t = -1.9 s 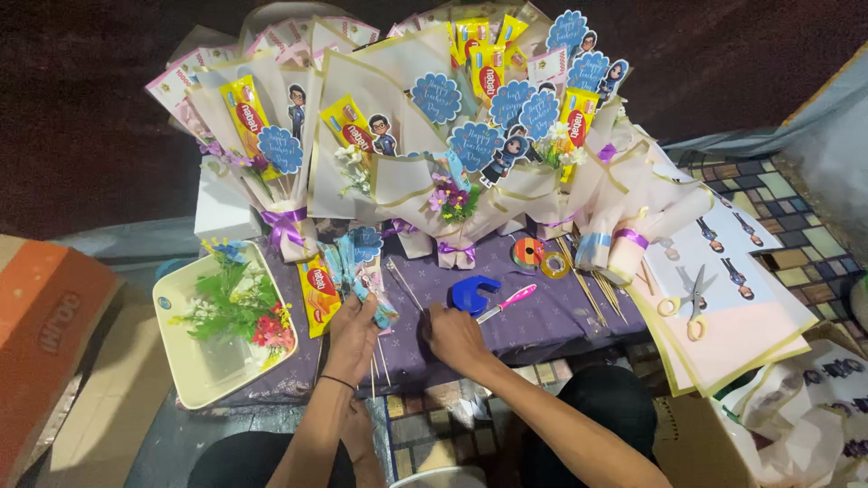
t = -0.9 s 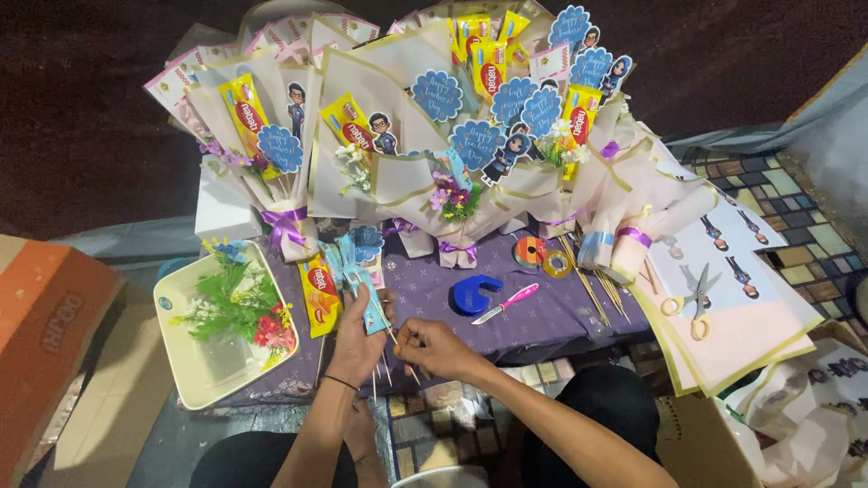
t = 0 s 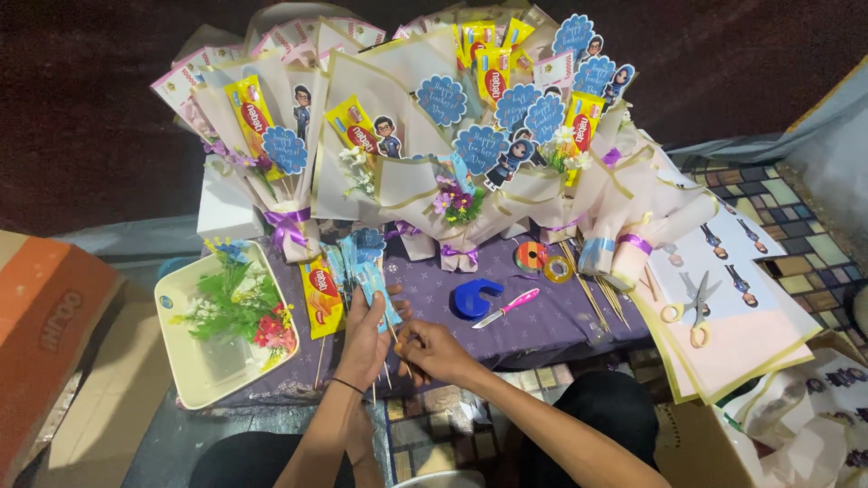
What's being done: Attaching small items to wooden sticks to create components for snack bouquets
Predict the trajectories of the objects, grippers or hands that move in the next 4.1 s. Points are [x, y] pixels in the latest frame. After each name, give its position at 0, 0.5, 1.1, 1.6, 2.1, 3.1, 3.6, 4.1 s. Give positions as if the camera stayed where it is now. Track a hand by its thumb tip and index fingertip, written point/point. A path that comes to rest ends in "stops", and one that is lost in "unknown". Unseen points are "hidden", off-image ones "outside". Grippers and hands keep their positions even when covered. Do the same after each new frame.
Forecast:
light blue snack packet: [378, 298] [381, 297] [414, 307] [423, 307] [428, 304] [428, 301] [424, 309] [419, 314]
thin wooden stick: [399, 346] [392, 350] [377, 378] [395, 364] hidden hidden hidden hidden
left hand: [378, 293]/[380, 283] [384, 296]/[387, 280] [419, 318]/[426, 298] [425, 327]/[429, 299] [413, 316]/[420, 305] [410, 315]/[409, 308] [428, 321]/[420, 302] [426, 324]/[426, 307]
right hand: [398, 348]/[396, 347] [397, 358]/[404, 367] [422, 297]/[417, 269] [437, 281]/[433, 277] [439, 277]/[437, 276] [439, 271]/[434, 267] [435, 288]/[429, 279] [427, 296]/[420, 286]

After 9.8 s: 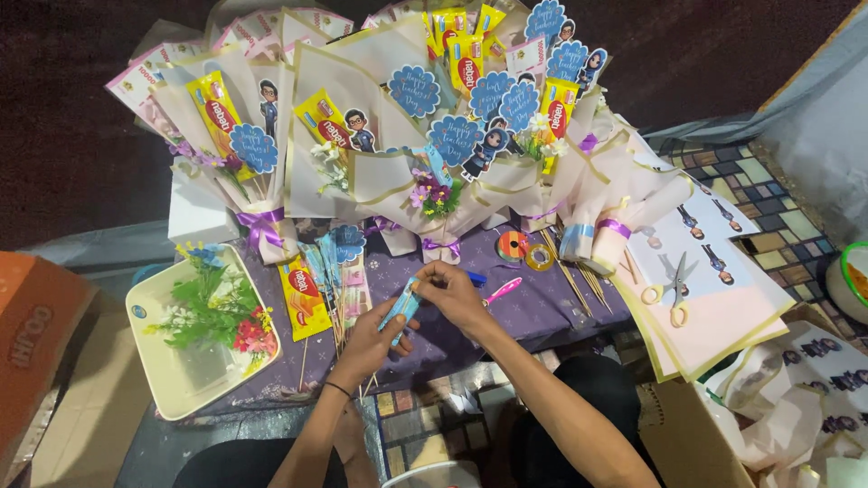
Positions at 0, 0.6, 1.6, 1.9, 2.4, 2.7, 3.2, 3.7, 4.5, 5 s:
light blue snack packet: [401, 309] [402, 308] [408, 308] [408, 310] [410, 310] [403, 328] [398, 313] stops
left hand: [403, 315]/[407, 298] [406, 320]/[406, 298] [409, 319]/[414, 307] [408, 320]/[416, 310] [411, 318]/[415, 306] [422, 317]/[429, 308] [404, 308]/[409, 290] [405, 308]/[406, 288] [400, 304]/[409, 289] [405, 311]/[413, 295]
right hand: [414, 288]/[412, 278] [410, 285]/[407, 284] [417, 278]/[417, 286] [418, 279]/[416, 286] [417, 281]/[413, 287] [404, 298]/[401, 301] [410, 298]/[404, 286] stops

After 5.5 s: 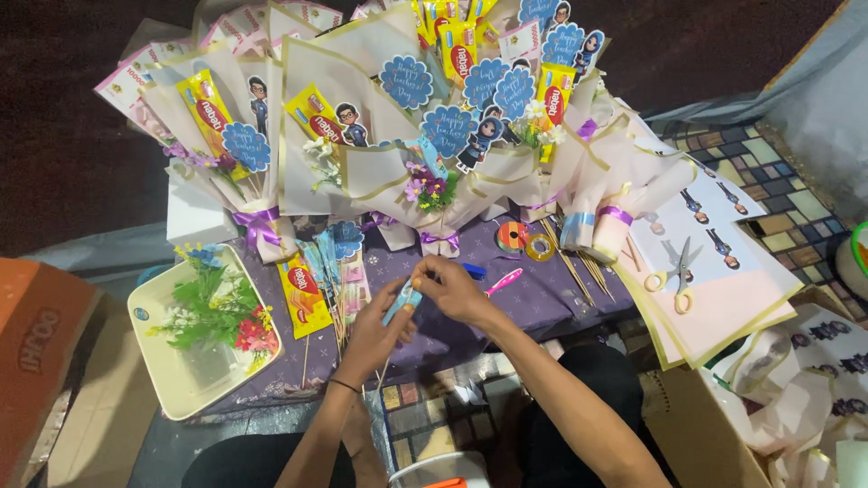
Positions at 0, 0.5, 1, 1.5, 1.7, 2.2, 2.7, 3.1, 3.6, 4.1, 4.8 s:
light blue snack packet: [403, 302] [419, 285] stops
thin wooden stick: [387, 363] [413, 305] [408, 298] [407, 301] [410, 302] [407, 310] [404, 315] [405, 312] [406, 317] [406, 332] [403, 328]
left hand: [410, 308]/[407, 281] [413, 316]/[406, 284] [403, 310]/[401, 310] [406, 311]/[403, 316] [406, 311]/[397, 307] [409, 316]/[394, 284] [404, 313]/[407, 308] [406, 312]/[409, 314] [405, 312]/[408, 323] [412, 317]/[413, 316] [411, 314]/[399, 295]
right hand: [412, 282]/[414, 279] [439, 257]/[440, 259] stops

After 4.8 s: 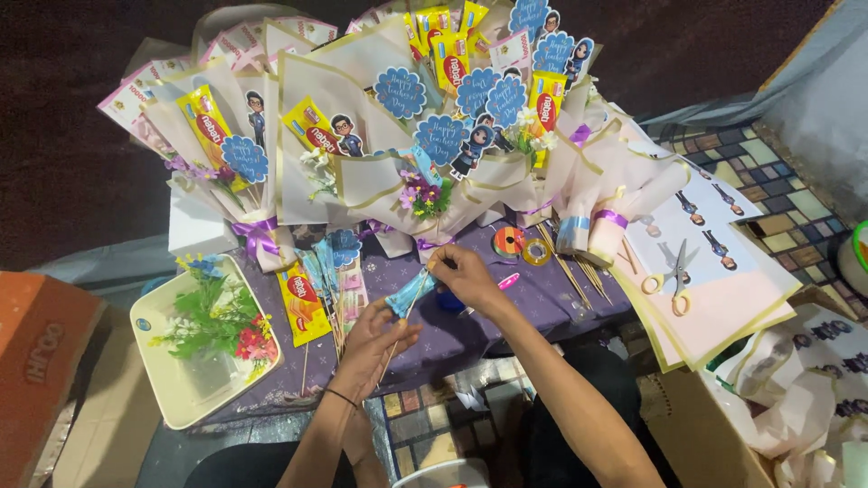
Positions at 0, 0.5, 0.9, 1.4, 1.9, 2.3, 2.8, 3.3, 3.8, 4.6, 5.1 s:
light blue snack packet: [411, 293] [410, 296] [410, 298] [413, 302] [416, 312] [402, 327] [404, 322] [406, 331] [405, 321] [402, 331] [402, 335]
thin wooden stick: [399, 335] [396, 336] [398, 334] [406, 344] [417, 348] [395, 361] [395, 359] [401, 363] [391, 360] [385, 365] [387, 365]
left hand: [406, 321]/[395, 302] [404, 324]/[398, 305] [406, 322]/[404, 305] [412, 326]/[403, 305] [420, 317]/[419, 310] [412, 305]/[408, 295] [412, 304]/[406, 291] [411, 313]/[408, 301] [405, 306]/[402, 285] [408, 307]/[399, 300] [416, 316]/[402, 304]
right hand: [432, 265]/[432, 267] [429, 267]/[429, 271] [428, 268]/[429, 274] [425, 266]/[428, 272] [419, 278]/[417, 276] [400, 289]/[400, 289] [407, 290]/[404, 289] [414, 306]/[412, 299] [409, 291]/[407, 291] [407, 295]/[406, 294] [409, 309]/[410, 304]

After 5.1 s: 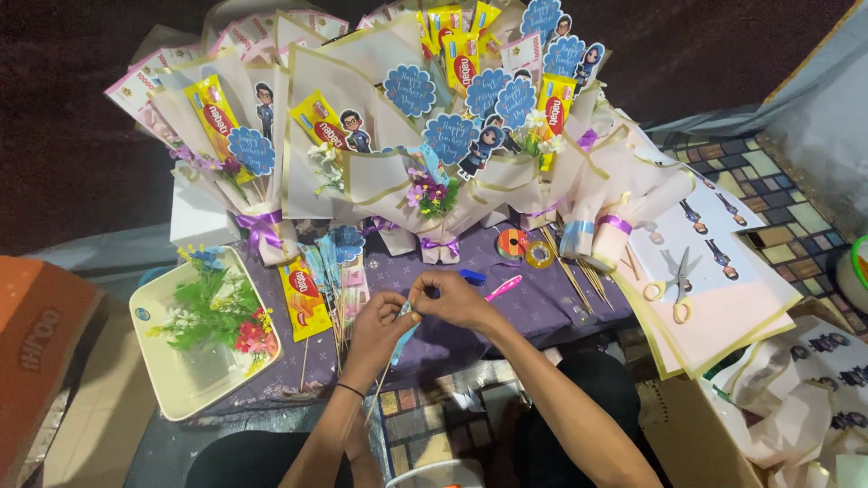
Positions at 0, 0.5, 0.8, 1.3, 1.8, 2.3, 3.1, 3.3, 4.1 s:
light blue snack packet: [404, 333] [411, 330] [407, 328] [406, 326] [405, 323] [406, 322] [409, 323] [410, 322] [379, 297]
thin wooden stick: [388, 363] [399, 357] [402, 358] [400, 356] [396, 356] [395, 354] [405, 355] [405, 354] [380, 347]
left hand: [418, 315]/[405, 302] [417, 311]/[415, 300] [415, 310]/[412, 301] [411, 304]/[407, 294] [405, 306]/[405, 300] [404, 300]/[403, 295] [407, 291]/[408, 289] [406, 290]/[409, 290] [364, 280]/[364, 277]

